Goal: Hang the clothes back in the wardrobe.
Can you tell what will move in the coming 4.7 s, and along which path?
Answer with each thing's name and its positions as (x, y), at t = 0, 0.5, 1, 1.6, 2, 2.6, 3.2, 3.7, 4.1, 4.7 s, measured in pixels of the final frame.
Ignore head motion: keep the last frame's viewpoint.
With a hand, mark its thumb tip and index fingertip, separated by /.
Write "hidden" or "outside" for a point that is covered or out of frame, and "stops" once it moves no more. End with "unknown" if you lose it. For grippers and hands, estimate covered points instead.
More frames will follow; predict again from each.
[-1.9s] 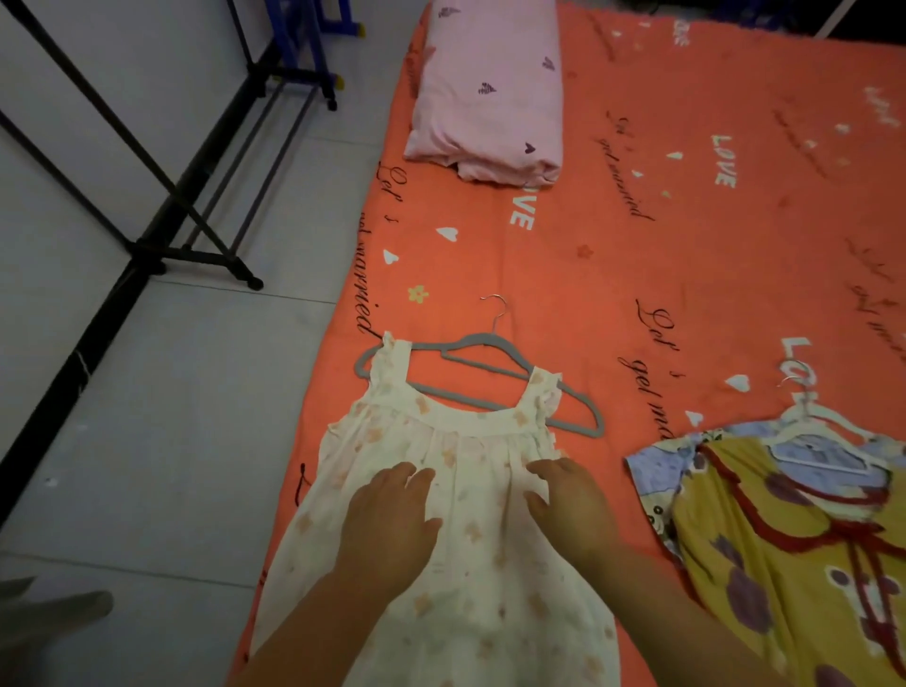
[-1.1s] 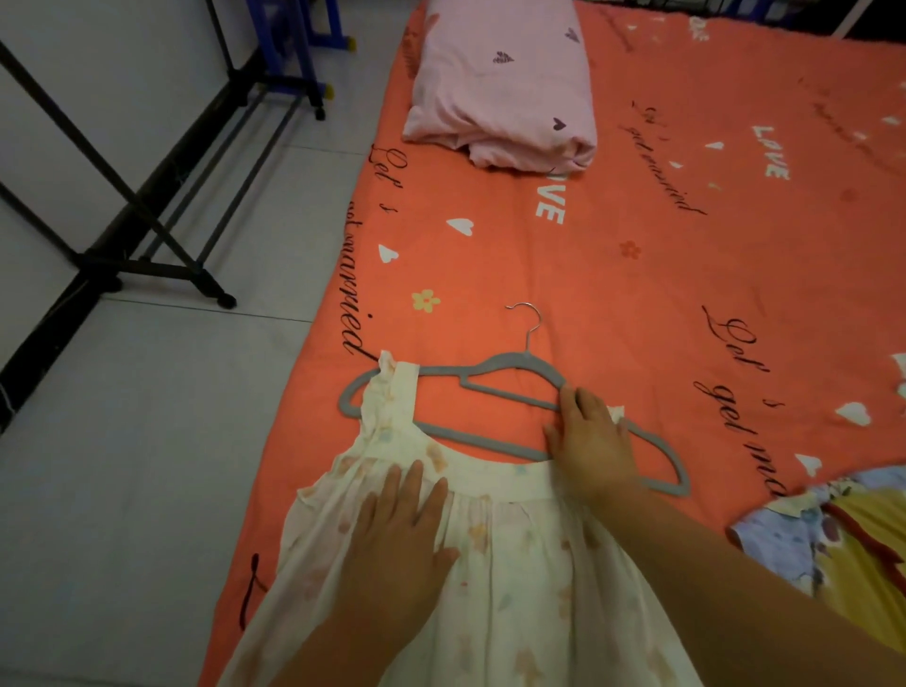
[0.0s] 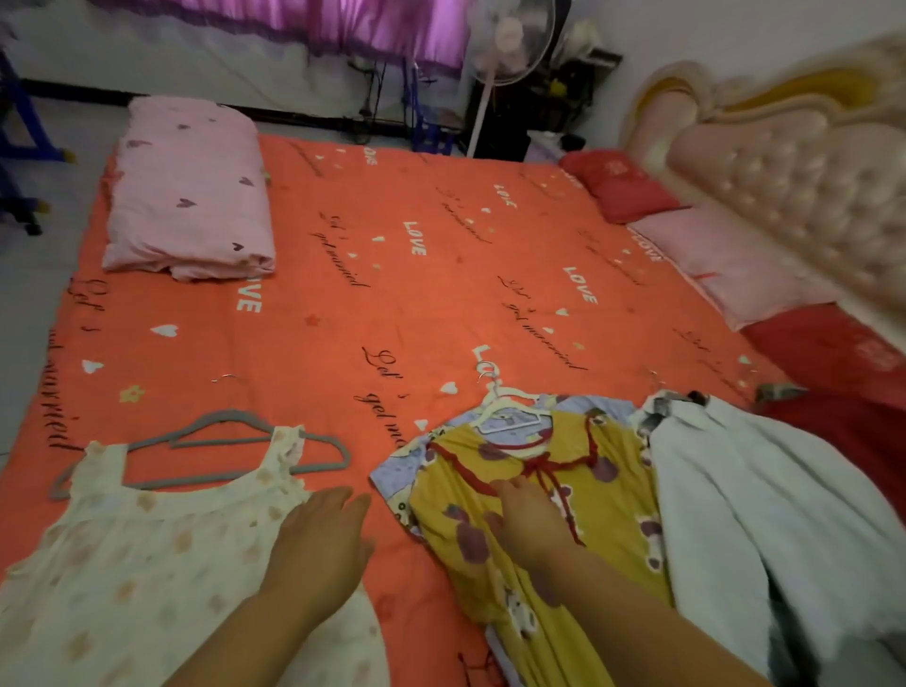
yellow mouse-print dress on hanger: (552, 559) (552, 559) (522, 529) (537, 511) (572, 591) hidden hidden hidden outside (176, 569)
lavender cartoon-print dress on hanger: (401, 479) (401, 479) (371, 494) (510, 432) (525, 482) hidden hidden hidden outside (176, 466)
left hand: (379, 528)/(377, 479) (502, 437)/(487, 411) (491, 423)/(470, 398) (504, 414)/(492, 395) (511, 486)/(479, 460) unknown
right hand: (482, 505)/(491, 479) (540, 418)/(535, 406) (514, 417)/(520, 395) (540, 401)/(539, 390) (580, 419)/(577, 406) unknown

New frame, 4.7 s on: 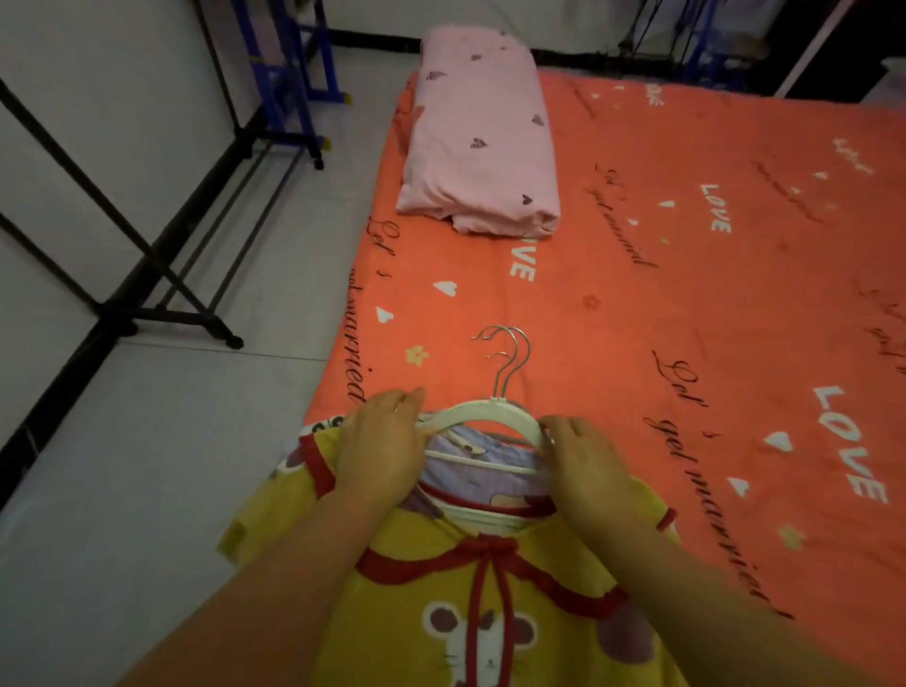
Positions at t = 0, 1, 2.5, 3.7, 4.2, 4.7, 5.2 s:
yellow mouse-print dress on hanger: (474, 609) (469, 662) outside stops
left hand: (431, 418)/(422, 377) (462, 529)/(451, 471) unknown
right hand: (551, 443)/(538, 415) (557, 557)/(565, 506) unknown

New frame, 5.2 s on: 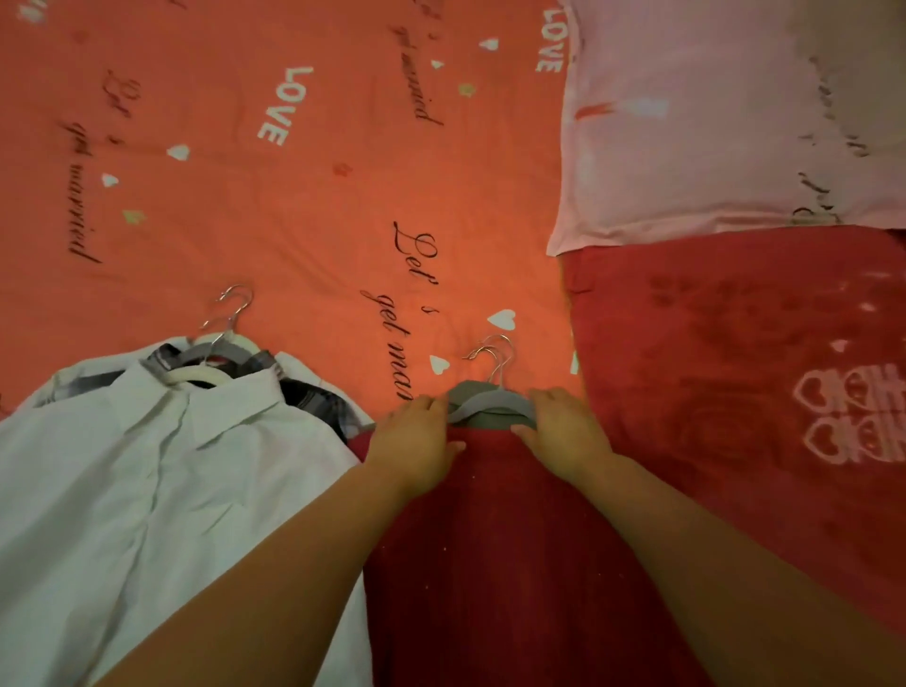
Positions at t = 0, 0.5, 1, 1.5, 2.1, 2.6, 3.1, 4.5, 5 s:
bunch of red and olive tops on hangers: (517, 559) (508, 564) (514, 590) outside hidden hidden hidden outside outside
left hand: (464, 433)/(447, 392) (474, 423)/(448, 399) (478, 443)/(461, 404) (640, 545)/(600, 377) unknown
right hand: (511, 422)/(527, 398) (484, 441)/(512, 394) (509, 505)/(533, 408) outside unknown

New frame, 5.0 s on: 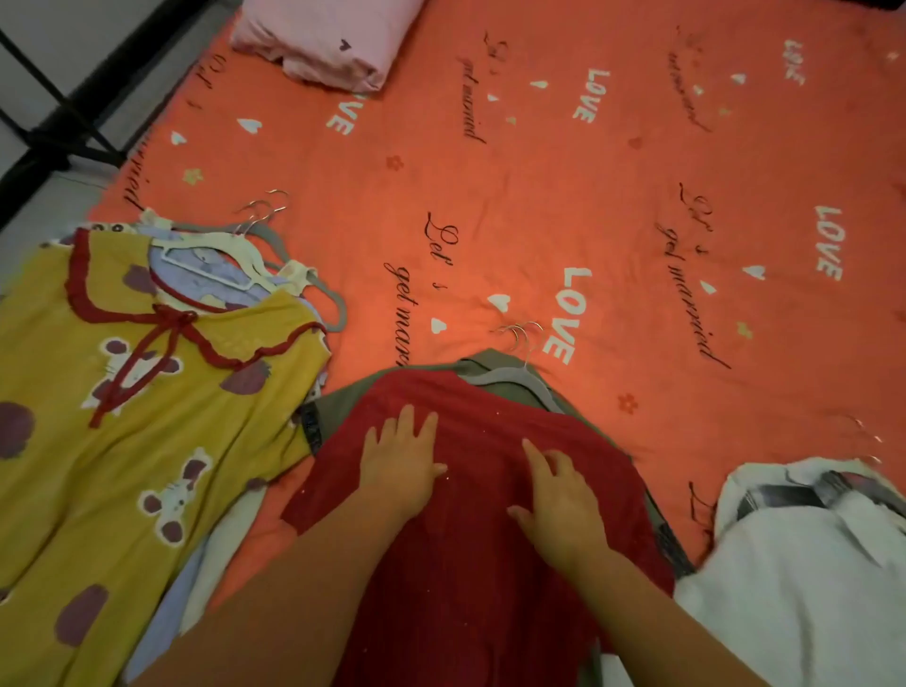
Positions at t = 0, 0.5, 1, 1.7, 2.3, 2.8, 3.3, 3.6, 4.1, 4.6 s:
yellow mouse-print dress on hanger: (120, 460) (120, 460) (120, 460) (120, 460) (120, 460) (173, 445) (74, 424) outside hidden hidden
left hand: (445, 455)/(432, 398) (363, 502)/(351, 433) outside outside outside/(19, 316) (89, 364)/(106, 332) outside outside unknown
right hand: (508, 500)/(527, 429) (467, 541)/(480, 458) (210, 647)/(238, 523) outside (143, 337)/(168, 305) (243, 285)/(261, 259) (93, 246)/(87, 193) outside unknown

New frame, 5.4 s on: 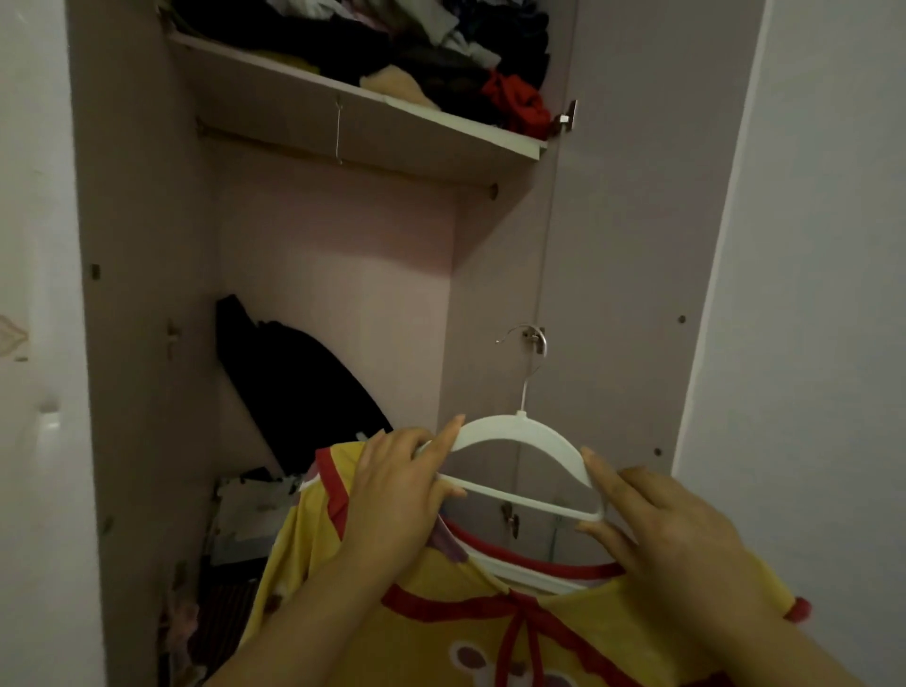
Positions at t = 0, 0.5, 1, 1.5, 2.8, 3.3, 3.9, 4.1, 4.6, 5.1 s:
yellow mouse-print dress on hanger: (495, 637) (472, 483) (472, 389) (491, 321) (479, 356) stops
left hand: (451, 495)/(453, 424) (445, 355)/(444, 316) (460, 293)/(449, 264) (471, 267)/(461, 245) (445, 307)/(440, 295) (482, 408)/(478, 408) outside/(685, 658) outside unknown
right hand: (593, 536)/(589, 462) (523, 377)/(523, 348) (509, 308)/(510, 285) (492, 242)/(493, 227) (479, 302)/(477, 293) (525, 438)/(530, 415) outside unknown

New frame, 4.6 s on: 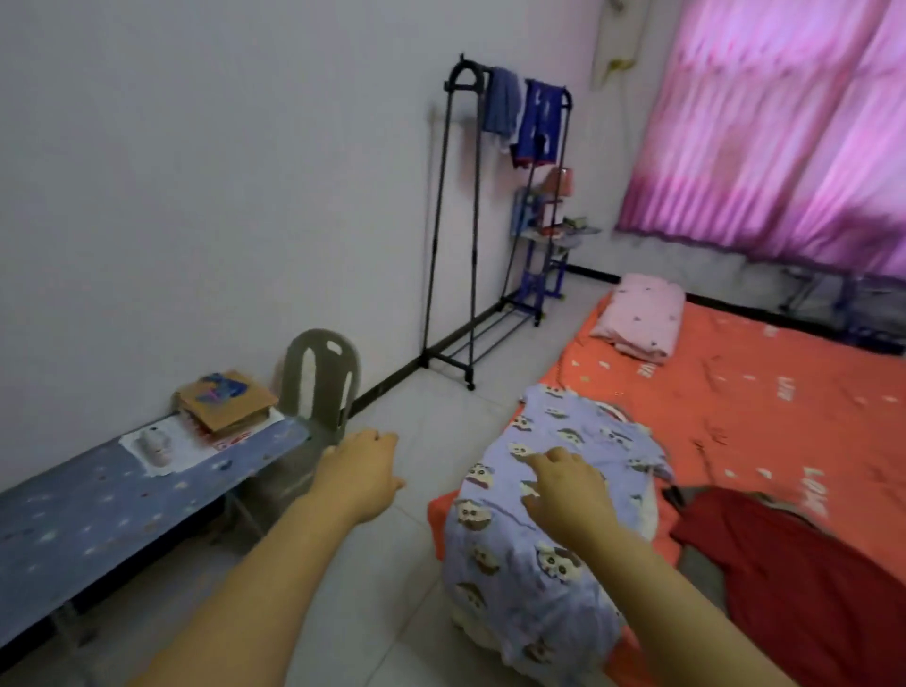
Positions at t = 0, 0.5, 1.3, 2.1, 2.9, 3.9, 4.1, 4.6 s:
lavender cartoon-print dress on hanger: (545, 524) (545, 524) (545, 524) (572, 522) (534, 432) outside hidden hidden
left hand: (406, 473)/(393, 434) (559, 421)/(551, 404) (589, 400)/(585, 391) (590, 412)/(588, 396) (522, 321)/(519, 306) unknown
right hand: (517, 487)/(523, 450) (641, 459)/(649, 440) (626, 408)/(628, 405) (619, 410)/(616, 403) (554, 327)/(545, 305) unknown

